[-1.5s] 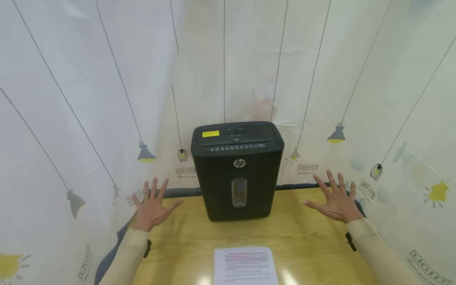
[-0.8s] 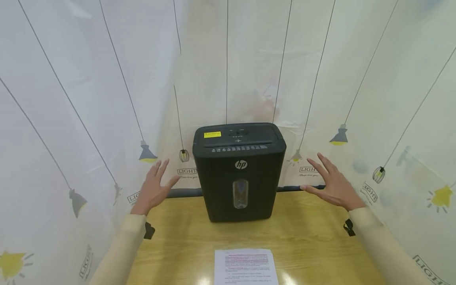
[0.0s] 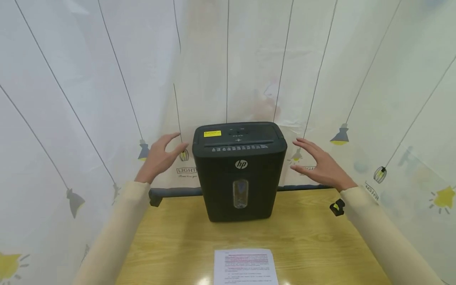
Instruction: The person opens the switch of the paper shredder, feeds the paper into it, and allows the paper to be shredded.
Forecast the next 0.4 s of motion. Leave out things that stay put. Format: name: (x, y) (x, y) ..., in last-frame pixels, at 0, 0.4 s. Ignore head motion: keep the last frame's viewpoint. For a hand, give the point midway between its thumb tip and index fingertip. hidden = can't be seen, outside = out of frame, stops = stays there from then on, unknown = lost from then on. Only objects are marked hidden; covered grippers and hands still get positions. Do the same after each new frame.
left hand: (187, 138) (197, 127)
right hand: (290, 154) (280, 153)

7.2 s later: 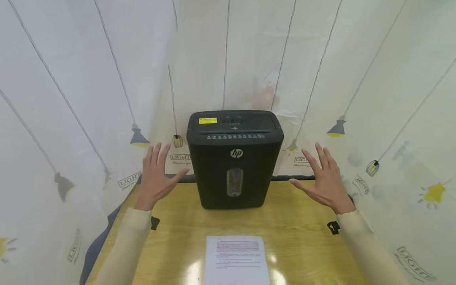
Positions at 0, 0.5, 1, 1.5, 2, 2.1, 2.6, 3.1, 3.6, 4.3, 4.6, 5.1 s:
left hand: (182, 156) (191, 186) (202, 210) (211, 232) (219, 248) (220, 250) (220, 252) (220, 252) (220, 251) (220, 246) (215, 245) (214, 241)
right hand: (295, 165) (287, 183) (272, 207) (256, 228) (249, 242) (249, 244) (248, 246) (247, 249) (247, 245) (249, 244) (249, 242) (253, 239)

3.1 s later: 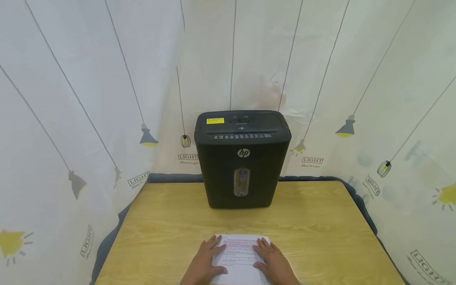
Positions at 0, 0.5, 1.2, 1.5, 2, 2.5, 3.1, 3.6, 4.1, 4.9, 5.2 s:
printed paper sheet with red text: (240, 260) (241, 260) (242, 262) (242, 261) (242, 259) (241, 253) (242, 243) (244, 228) (243, 212) (243, 189) (243, 179)
left hand: (227, 251) (227, 251) (226, 246) (222, 244) (221, 240) (219, 234) (221, 223) (222, 211) (219, 197) (217, 176) (217, 168)
right hand: (253, 249) (254, 246) (256, 244) (256, 242) (260, 239) (263, 234) (264, 224) (267, 212) (266, 197) (269, 178) (269, 167)

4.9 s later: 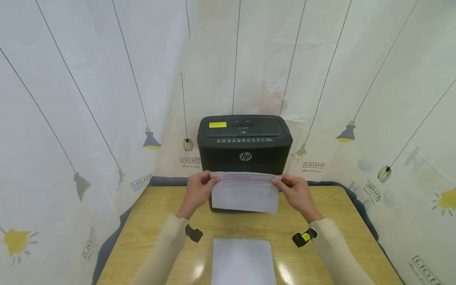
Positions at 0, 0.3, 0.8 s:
printed paper sheet with red text: (245, 192) (245, 182) (245, 164)
left hand: (219, 179) (219, 170) (221, 151)
right hand: (270, 181) (270, 171) (273, 154)

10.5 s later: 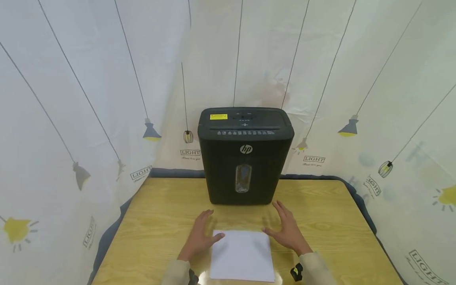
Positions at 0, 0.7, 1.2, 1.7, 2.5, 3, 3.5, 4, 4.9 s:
blank white paper sheet: (242, 255) (242, 255) (242, 255) (242, 255) (240, 255) (240, 254) (241, 252) (241, 249) (241, 244)
left hand: (219, 218) (228, 235) (231, 253) (231, 256) (232, 253) (231, 251) (232, 254) (224, 249) (220, 238)
right hand: (266, 211) (253, 236) (251, 244) (251, 244) (249, 253) (249, 257) (252, 255) (257, 247) (260, 239)

